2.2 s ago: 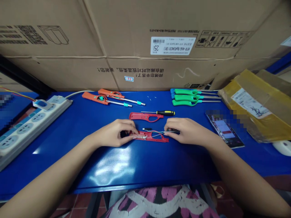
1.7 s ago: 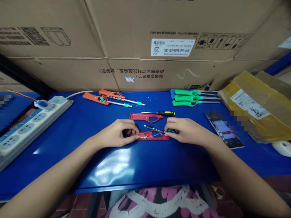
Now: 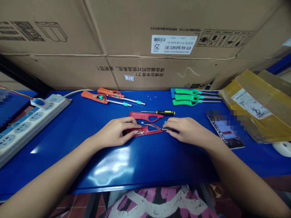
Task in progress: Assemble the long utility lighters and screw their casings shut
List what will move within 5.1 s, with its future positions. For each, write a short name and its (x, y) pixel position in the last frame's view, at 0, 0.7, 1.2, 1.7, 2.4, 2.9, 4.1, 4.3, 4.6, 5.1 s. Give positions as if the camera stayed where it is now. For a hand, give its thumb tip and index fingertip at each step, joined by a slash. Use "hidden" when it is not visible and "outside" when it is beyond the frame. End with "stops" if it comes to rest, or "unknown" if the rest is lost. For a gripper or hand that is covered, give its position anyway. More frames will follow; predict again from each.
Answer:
left hand: (137, 132)/(144, 129) (139, 135)/(142, 130) (139, 135)/(143, 130) (139, 135)/(142, 130) (139, 135)/(142, 130) (139, 134)/(142, 130) (141, 127)/(145, 124) (142, 128)/(146, 126) (144, 129)/(145, 128) (144, 130)/(147, 129)
right hand: (167, 130)/(164, 130) (168, 132)/(162, 132) (169, 131)/(160, 131) (171, 127)/(161, 127) (169, 131)/(161, 130) (167, 136)/(164, 135) (155, 134)/(153, 134) (155, 133)/(154, 135) (155, 134)/(154, 136) (171, 125)/(170, 120)

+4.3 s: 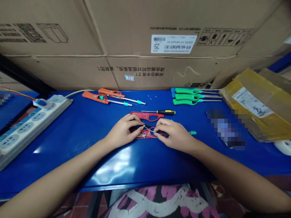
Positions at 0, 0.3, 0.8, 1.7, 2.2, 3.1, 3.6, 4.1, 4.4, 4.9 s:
teal plastic trigger: (166, 121) (166, 121) (169, 122) (153, 130) (152, 130) (156, 130) (159, 129) (160, 131) (158, 134) (156, 134)
left hand: (143, 128)/(146, 125) (144, 128)/(146, 127) (144, 130)/(147, 128) (147, 138)/(152, 135) (147, 136)/(152, 134) (147, 138)/(152, 136) stops
right hand: (156, 133)/(154, 134) (156, 134)/(154, 135) (172, 124)/(171, 119) (153, 132)/(150, 131) (155, 131)/(149, 129) (151, 137)/(154, 132) (159, 131)/(158, 132) (159, 136)/(157, 131) (158, 140)/(156, 134) (156, 140)/(155, 135)

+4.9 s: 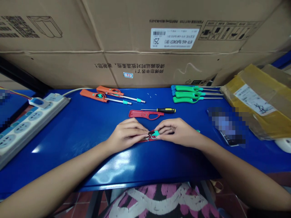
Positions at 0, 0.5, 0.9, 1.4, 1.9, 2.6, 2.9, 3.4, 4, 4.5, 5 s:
left hand: (147, 136)/(151, 135) (148, 137)/(151, 135) (150, 142)/(154, 134) (149, 142)/(157, 131) (149, 142)/(158, 133) (148, 139)/(153, 133) (145, 137)/(154, 128) (149, 135)/(154, 129) (148, 136)/(153, 132) stops
right hand: (156, 139)/(155, 133) (155, 139)/(154, 135) (156, 135)/(154, 133) (161, 133)/(159, 131) (161, 134)/(159, 135) (158, 133)/(154, 130) (159, 129)/(158, 125) (156, 136)/(155, 131) (155, 138)/(154, 133) stops

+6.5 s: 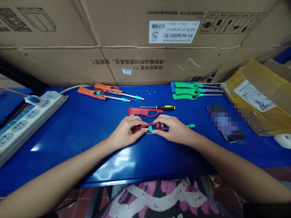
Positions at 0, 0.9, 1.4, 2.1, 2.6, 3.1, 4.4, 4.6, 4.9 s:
left hand: (148, 130)/(150, 126) (147, 131)/(149, 123) (148, 131)/(149, 126) (148, 131)/(149, 126) (147, 131)/(149, 126) (145, 131)/(149, 126) (132, 130)/(137, 128) (131, 132)/(132, 134) (132, 133)/(132, 134)
right hand: (153, 132)/(153, 128) (160, 134)/(155, 128) (157, 130)/(160, 127) (155, 132)/(154, 133) (156, 130)/(156, 133) (158, 131)/(155, 132) stops

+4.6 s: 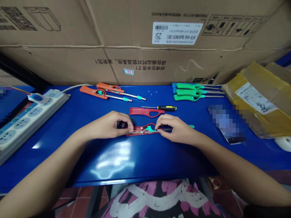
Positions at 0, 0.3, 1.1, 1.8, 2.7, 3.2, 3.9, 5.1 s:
left hand: (133, 131)/(133, 134) (134, 133)/(134, 133) (145, 135)/(151, 132) (145, 135)/(148, 133) (147, 136)/(148, 135) (137, 133)/(138, 131) (135, 133)/(139, 134) (133, 133)/(134, 127)
right hand: (160, 130)/(157, 132) (160, 129)/(156, 132) (159, 129)/(157, 132) (159, 129)/(157, 132) (161, 130)/(156, 127) (160, 132)/(160, 126) (159, 132)/(155, 124) (160, 127)/(162, 125)

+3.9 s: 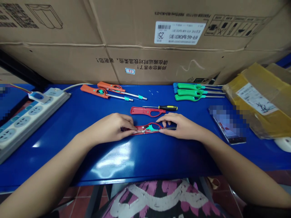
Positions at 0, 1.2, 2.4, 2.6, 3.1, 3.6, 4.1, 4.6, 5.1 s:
red lighter casing cover: (148, 111) (148, 111) (152, 120) (152, 119) (148, 121) (148, 127) stops
left hand: (137, 132)/(140, 134) (134, 132)/(135, 126) (142, 122)/(144, 115) (143, 127)/(144, 117) (141, 128)/(145, 119) (141, 134)/(145, 126) (141, 136)/(145, 127) stops
right hand: (160, 131)/(156, 124) (161, 126)/(163, 125) (169, 118)/(168, 119) (168, 120)/(166, 118) (165, 123)/(164, 121) (166, 129)/(166, 129) (167, 131)/(166, 130) stops

